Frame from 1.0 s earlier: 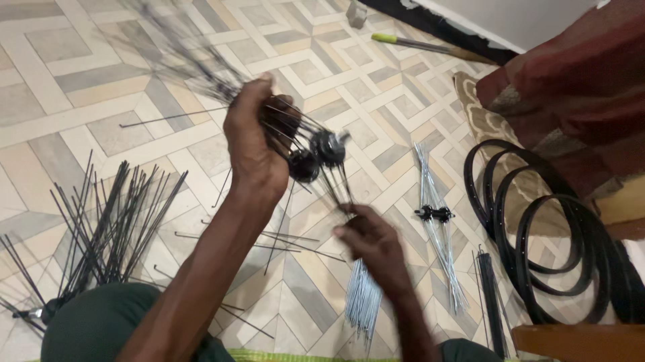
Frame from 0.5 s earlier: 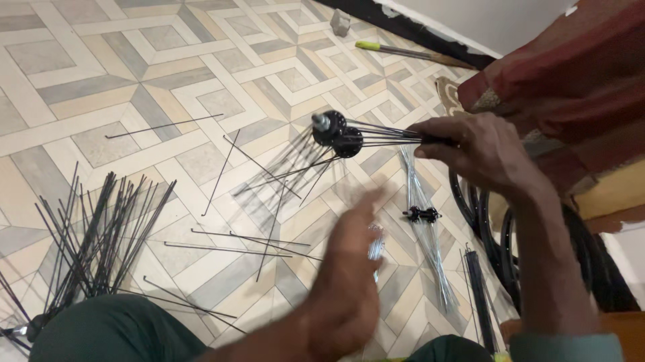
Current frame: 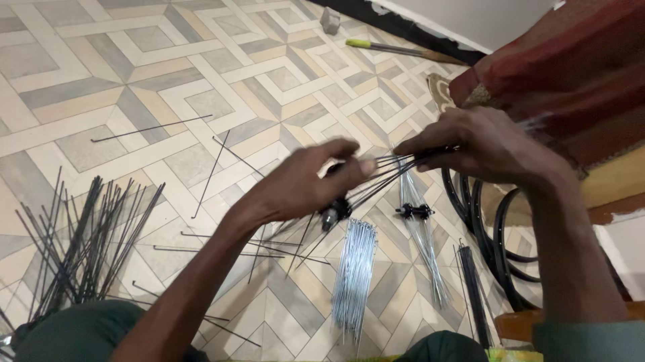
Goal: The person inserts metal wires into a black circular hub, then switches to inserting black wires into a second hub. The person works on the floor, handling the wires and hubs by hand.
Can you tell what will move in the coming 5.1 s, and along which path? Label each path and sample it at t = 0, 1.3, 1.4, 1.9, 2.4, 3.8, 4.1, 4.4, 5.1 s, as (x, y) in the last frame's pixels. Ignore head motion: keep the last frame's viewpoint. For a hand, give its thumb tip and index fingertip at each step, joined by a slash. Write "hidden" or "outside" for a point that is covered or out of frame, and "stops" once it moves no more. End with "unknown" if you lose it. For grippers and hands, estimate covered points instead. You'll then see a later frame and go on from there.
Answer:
black hub with black wire spokes: (335, 204) (300, 181) (301, 179) (315, 184) (323, 200) (313, 194) (311, 184) (306, 189) (312, 197)
left hand: (373, 169)/(359, 152) (293, 120)/(292, 123) (292, 117)/(292, 120) (307, 118)/(303, 116) (317, 140)/(315, 140) (303, 137)/(306, 144) (289, 130)/(292, 135) (290, 131)/(292, 138) (302, 136)/(305, 143)
right hand: (418, 164)/(399, 151) (314, 235)/(335, 195) (319, 241)/(333, 198) (425, 315)/(405, 270) (493, 237)/(474, 214) (320, 146)/(314, 140) (334, 156)/(349, 123) (362, 138)/(331, 125) (335, 139)/(333, 132)

